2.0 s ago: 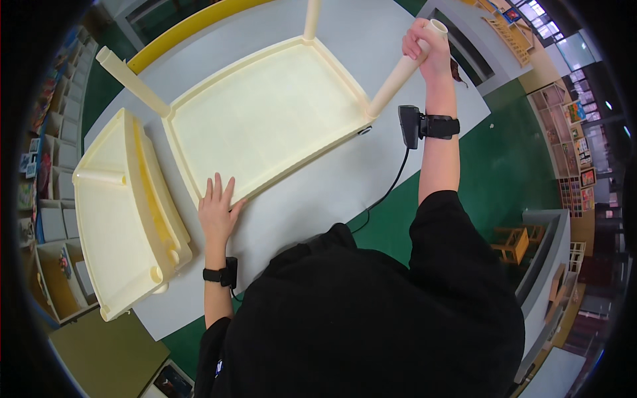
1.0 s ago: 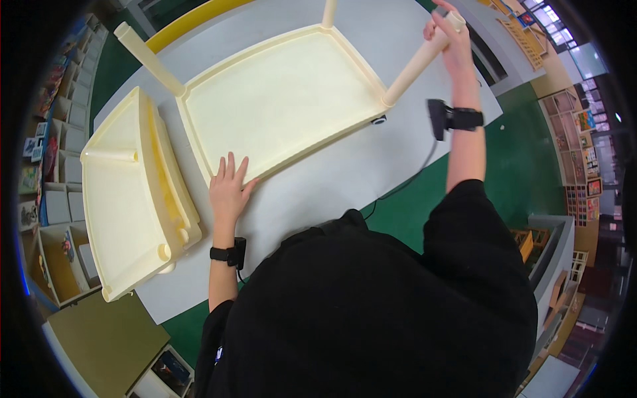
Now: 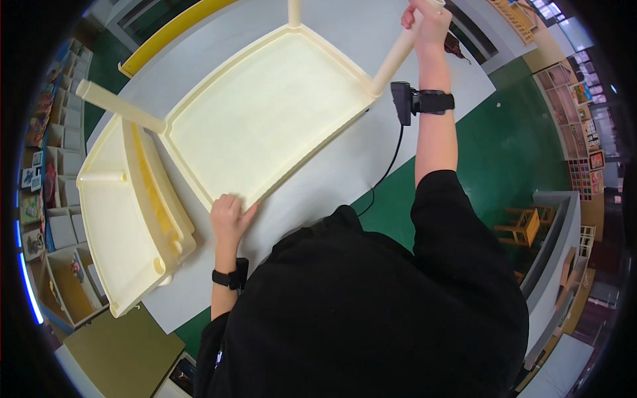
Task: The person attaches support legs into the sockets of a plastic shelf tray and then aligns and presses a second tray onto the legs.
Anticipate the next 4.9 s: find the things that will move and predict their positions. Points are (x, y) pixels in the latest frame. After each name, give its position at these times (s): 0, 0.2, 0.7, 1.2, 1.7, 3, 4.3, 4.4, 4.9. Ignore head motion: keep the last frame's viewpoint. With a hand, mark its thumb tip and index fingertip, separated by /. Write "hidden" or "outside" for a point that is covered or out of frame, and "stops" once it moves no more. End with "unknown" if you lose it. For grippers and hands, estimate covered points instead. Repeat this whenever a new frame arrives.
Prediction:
cream plastic tray with casters: (267, 111) (265, 119) (275, 117) (270, 120) (268, 117) (274, 107) (270, 110) (277, 98) (277, 98)
cream plastic tube leg: (400, 50) (395, 51) (429, 69) (422, 83) (417, 76) (420, 78) (428, 87) (429, 89) (421, 49)
left hand: (255, 204)/(238, 210) (265, 210)/(248, 217) (255, 212)/(240, 211) (242, 216)/(225, 218) (241, 210)/(223, 215) (240, 197)/(221, 200) (235, 209)/(223, 203) (213, 213)/(203, 208) (163, 212)/(159, 211)
right hand: outside/(414, 8) outside/(414, 5) (442, 36)/(442, 27) (438, 50)/(441, 60) (428, 30)/(432, 34) (438, 49)/(441, 57) (447, 40)/(448, 52) (445, 45)/(448, 55) (429, 10)/(435, 16)

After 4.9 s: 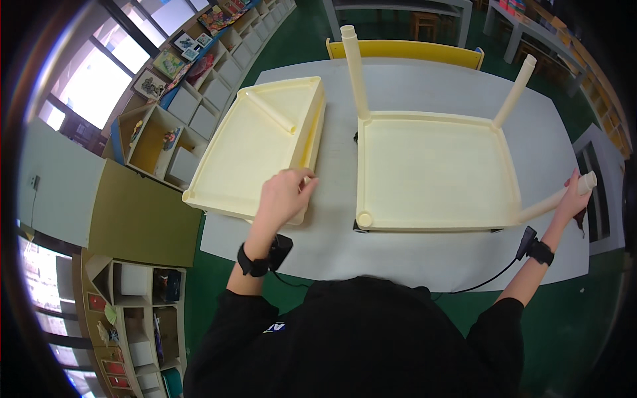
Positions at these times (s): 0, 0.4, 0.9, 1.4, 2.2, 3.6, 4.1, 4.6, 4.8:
cream plastic tube leg: (271, 111) (271, 111) (271, 111) (260, 97) (347, 173) (346, 187) (351, 180) (383, 172) (399, 165)
left hand: (315, 182)/(310, 178) (249, 115)/(252, 97) (269, 121)/(282, 108) (273, 103)/(270, 89) (281, 130)/(296, 132) (303, 166)/(304, 168) (322, 160)/(320, 164) (376, 191)/(359, 178) (394, 192)/(383, 176)

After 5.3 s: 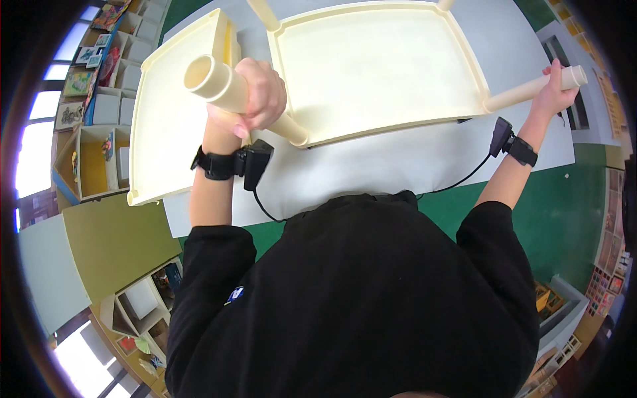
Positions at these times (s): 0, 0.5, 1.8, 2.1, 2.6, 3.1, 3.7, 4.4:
cream plastic tube leg: (532, 91) (535, 94) (535, 88) (536, 88) (535, 87) (530, 89) (540, 96) (564, 85)
cream plastic tube leg: (254, 104) (257, 113) (244, 106) (244, 100) (242, 103) (266, 126) (276, 134) (252, 103)
left hand: (237, 143)/(241, 117) (265, 123)/(264, 114) (265, 92)/(253, 105) (262, 73)/(256, 88) (274, 98)/(256, 105) (287, 156)/(271, 143) (298, 169)/(287, 153) (276, 102)/(264, 102)
right hand: (555, 60)/(562, 67) (556, 62)/(564, 70) (556, 60)/(565, 68) (558, 61)/(567, 70) (559, 63)/(567, 72) (557, 62)/(562, 70) (561, 70)/(565, 77) (564, 71)/(570, 78)

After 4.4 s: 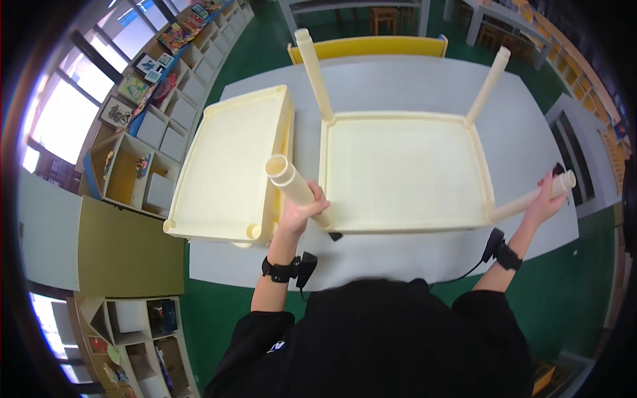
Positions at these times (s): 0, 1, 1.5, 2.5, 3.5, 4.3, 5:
cream plastic tube leg: (530, 200) (528, 193) (544, 199) stops
cream plastic tube leg: (304, 197) (277, 196) stops
cream plastic shelf tray: (234, 164) (230, 165) (224, 159) (183, 140) (215, 98) (302, 56) (305, 80)
left hand: (325, 204)/(316, 202) (238, 228)/(228, 229) (211, 215)/(215, 225) (122, 256)/(143, 237) (210, 296)/(199, 247) (74, 183)/(106, 125) (150, 166)/(173, 92)
right hand: (550, 172)/(556, 175) (519, 197)/(515, 195) (538, 213)/(540, 208) (485, 174)/(484, 171) (314, 107)/(336, 52) (463, 112)/(436, 72) (485, 98)/(471, 64)

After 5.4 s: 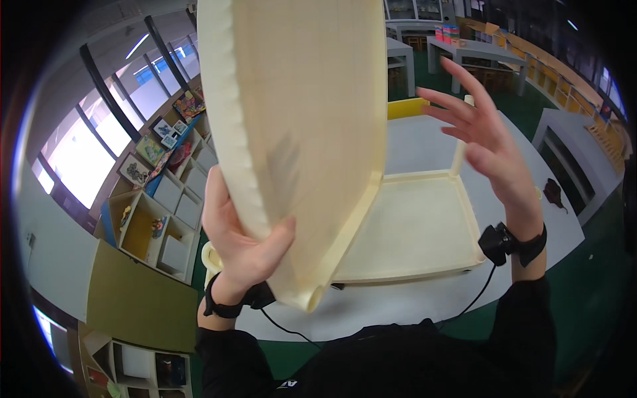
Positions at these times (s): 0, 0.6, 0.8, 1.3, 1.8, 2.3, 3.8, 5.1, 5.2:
cream plastic shelf tray: (304, 129) (367, 61) (375, 58) (375, 49) (395, 66) (377, 62) (339, 87) (338, 95) (337, 98)
left hand: (287, 215)/(259, 161) (449, 152)/(424, 119) (463, 141)/(435, 113) (489, 156)/(473, 94) (244, 338)/(235, 341) (200, 120)/(167, 107) (257, 108)/(252, 95) (260, 116)/(251, 98) (261, 119)/(253, 103)
right hand: (466, 147)/(456, 63) (398, 132)/(424, 92) (429, 105)/(445, 90) (463, 71)/(464, 43) (465, 49)/(464, 21) (487, 80)/(468, 56) (460, 85)/(449, 58) (466, 86)/(451, 61) (463, 89)/(446, 67)

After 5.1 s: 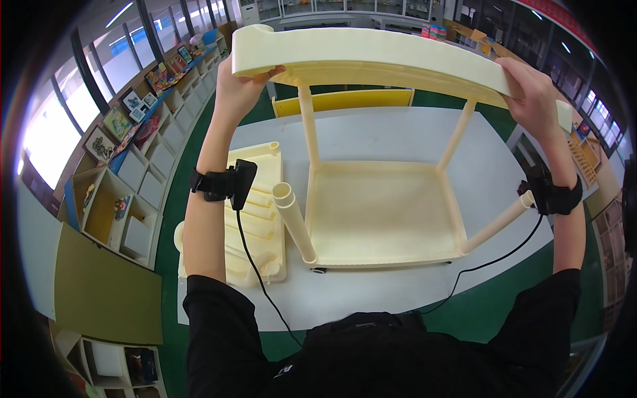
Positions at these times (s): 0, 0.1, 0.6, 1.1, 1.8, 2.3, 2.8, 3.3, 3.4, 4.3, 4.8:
cream plastic tube leg: (496, 226) (496, 226) (496, 226) (496, 226) (496, 226) (496, 226) (496, 226) (496, 226) (496, 226) (496, 226) (516, 215)
cream plastic tube leg: (296, 226) (296, 226) (296, 226) (296, 226) (294, 226) (293, 228) (292, 229) (291, 228) (291, 228) (283, 230) (280, 228)
cream plastic shelf tray: (388, 62) (390, 63) (392, 96) (393, 122) (385, 134) (383, 134) (385, 137) (387, 138) (386, 139) (405, 145) (406, 142)
left hand: (280, 70)/(274, 48) (281, 74)/(275, 53) (278, 106)/(277, 81) (245, 169)/(260, 158) (243, 199)/(271, 176) (255, 192)/(277, 185) (256, 192)/(274, 188) (264, 205)/(273, 185) (266, 207)/(272, 185) (264, 196)/(239, 173) (262, 196)/(239, 174)
right hand: (504, 85)/(499, 62) (503, 86)/(499, 65) (504, 128)/(498, 111) (490, 172)/(485, 159) (486, 184)/(481, 172) (486, 180)/(480, 169) (485, 182)/(480, 171) (485, 185)/(480, 174) (484, 185)/(479, 174) (532, 205)/(551, 199) (526, 199)/(520, 181)

